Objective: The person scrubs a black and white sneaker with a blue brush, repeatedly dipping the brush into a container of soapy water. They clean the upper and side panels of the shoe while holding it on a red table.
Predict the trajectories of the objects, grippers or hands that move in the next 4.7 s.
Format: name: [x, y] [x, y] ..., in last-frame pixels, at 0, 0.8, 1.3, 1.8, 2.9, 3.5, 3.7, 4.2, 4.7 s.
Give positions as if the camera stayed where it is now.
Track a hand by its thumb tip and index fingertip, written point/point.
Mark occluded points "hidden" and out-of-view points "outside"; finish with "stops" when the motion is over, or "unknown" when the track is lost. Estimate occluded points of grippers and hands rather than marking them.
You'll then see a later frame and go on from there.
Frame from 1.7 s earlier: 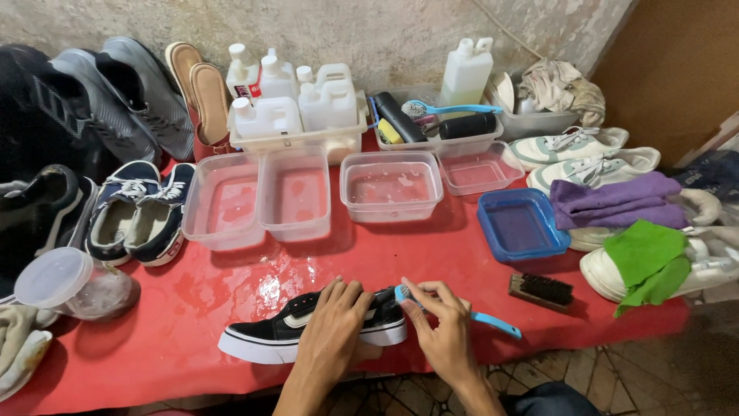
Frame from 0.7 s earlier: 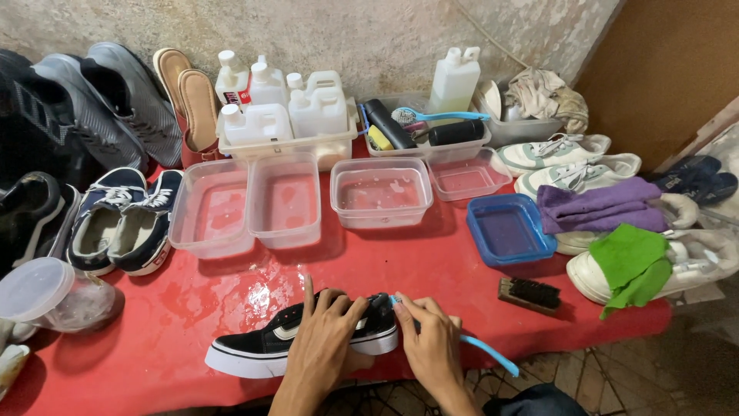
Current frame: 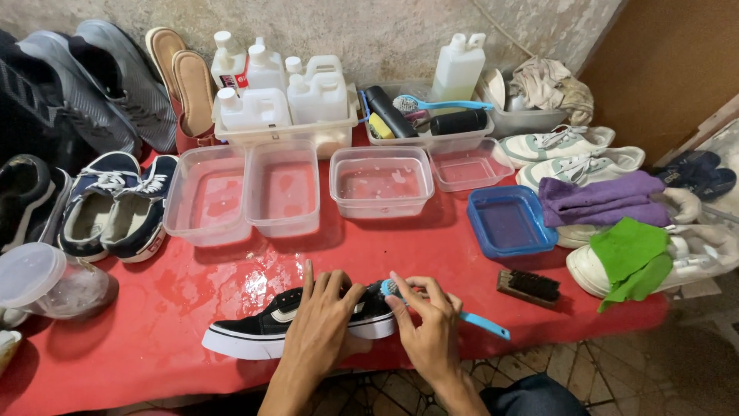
blue long-handled brush: [446, 311] [449, 308] [444, 307] [431, 312] [450, 304] [451, 309] [443, 309] [439, 319] [461, 339]
right hand: [385, 304]/[386, 278] [380, 311]/[379, 282] [379, 315]/[378, 287] [372, 320]/[371, 289] [385, 302]/[385, 275] [378, 314]/[378, 286] [377, 317]/[377, 287] [381, 319]/[381, 290] [401, 306]/[401, 291]

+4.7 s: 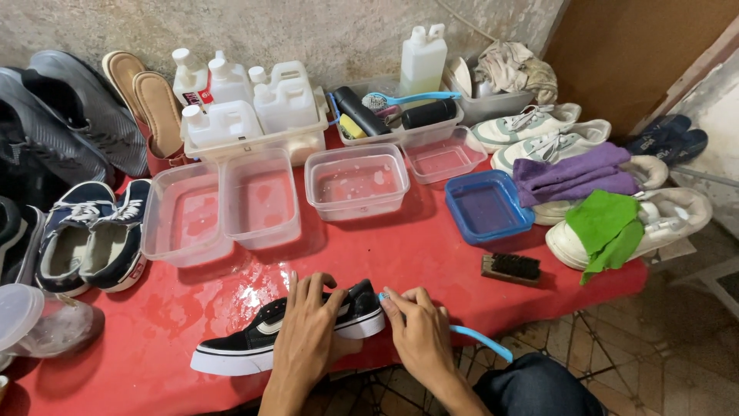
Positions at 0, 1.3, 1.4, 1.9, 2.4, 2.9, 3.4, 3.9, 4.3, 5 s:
blue long-handled brush: [448, 327] [423, 318] [423, 302] [409, 305] [416, 301] [423, 301] [439, 306] [431, 303] [428, 297] [436, 309]
right hand: [387, 302]/[386, 287] [367, 322]/[362, 294] [366, 313]/[360, 285] [356, 322]/[350, 293] [362, 316]/[356, 288] [359, 315]/[356, 286] [380, 289]/[379, 273] [370, 300]/[368, 275] [363, 305]/[362, 277] [378, 303]/[378, 277]

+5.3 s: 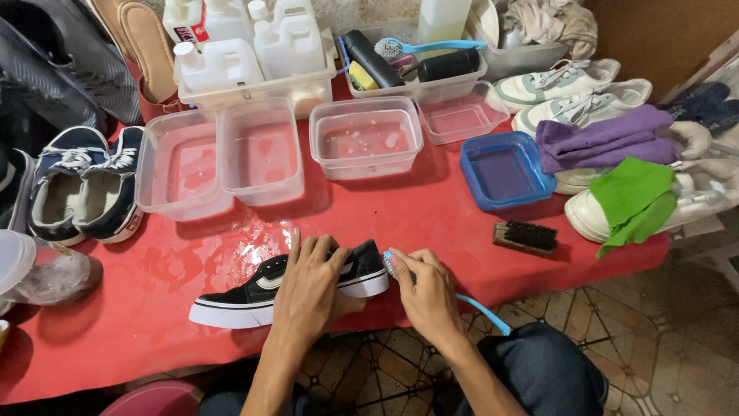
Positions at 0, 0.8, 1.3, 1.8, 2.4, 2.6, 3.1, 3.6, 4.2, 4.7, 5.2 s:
blue long-handled brush: [448, 294] [435, 264] [422, 260] [414, 264] [419, 260] [418, 259] [431, 257] [423, 258] [443, 270] [441, 275] [432, 260]
right hand: [394, 259]/[393, 247] [374, 271]/[371, 244] [368, 274]/[362, 244] [356, 284]/[351, 250] [360, 281]/[361, 251] [356, 285]/[353, 261] [365, 274]/[365, 249] [354, 284]/[353, 256] [385, 247]/[383, 245] [388, 254]/[387, 243] [372, 257]/[376, 235]

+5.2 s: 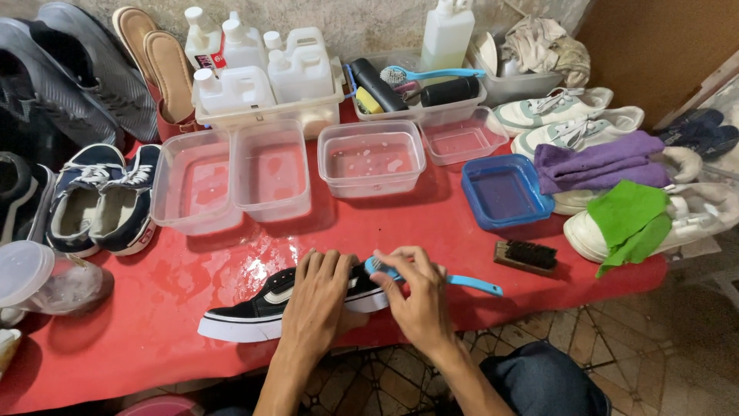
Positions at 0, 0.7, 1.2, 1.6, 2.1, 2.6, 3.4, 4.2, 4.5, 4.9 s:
blue long-handled brush: [434, 276] [423, 275] [427, 284] [439, 271] [455, 310] [450, 285] [439, 279] [489, 234] [476, 222] [402, 146]
left hand: [359, 319]/[354, 267] [358, 315]/[351, 271] [360, 314]/[352, 269] [355, 315]/[351, 265] [363, 315]/[354, 270] [362, 316]/[352, 269] [361, 315]/[354, 268] [343, 322]/[304, 263] [334, 311]/[278, 270] [343, 311]/[292, 264]
right hand: [376, 272]/[380, 251] [359, 296]/[357, 270] [365, 293]/[367, 267] [366, 282]/[367, 257] [394, 272]/[395, 275] [387, 279]/[385, 267] [374, 279]/[375, 257] [493, 240]/[491, 207] [466, 222]/[466, 210] [413, 162]/[406, 148]

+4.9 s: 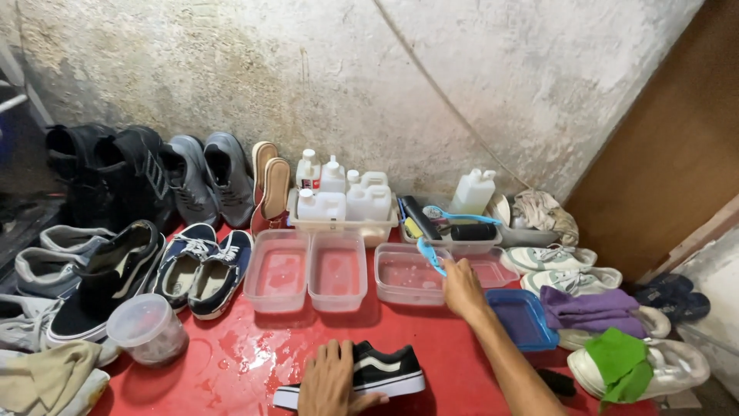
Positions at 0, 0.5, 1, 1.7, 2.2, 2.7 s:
black and white sneaker: [352, 379] [358, 374] [359, 371] [349, 382] [355, 385] [370, 376]
blue long-handled brush: [441, 266] [428, 278] [434, 266] [483, 293] [536, 327] [545, 317]
left hand: [386, 400]/[349, 350] [349, 346]/[348, 350] [351, 363]/[350, 347] [382, 406]/[341, 364] [358, 373]/[341, 370] [372, 363]/[357, 364]
right hand: [449, 280]/[443, 268] [438, 275]/[430, 280] [445, 276]/[435, 270] [492, 302]/[485, 293] [555, 335]/[539, 326] [559, 321]/[549, 315]

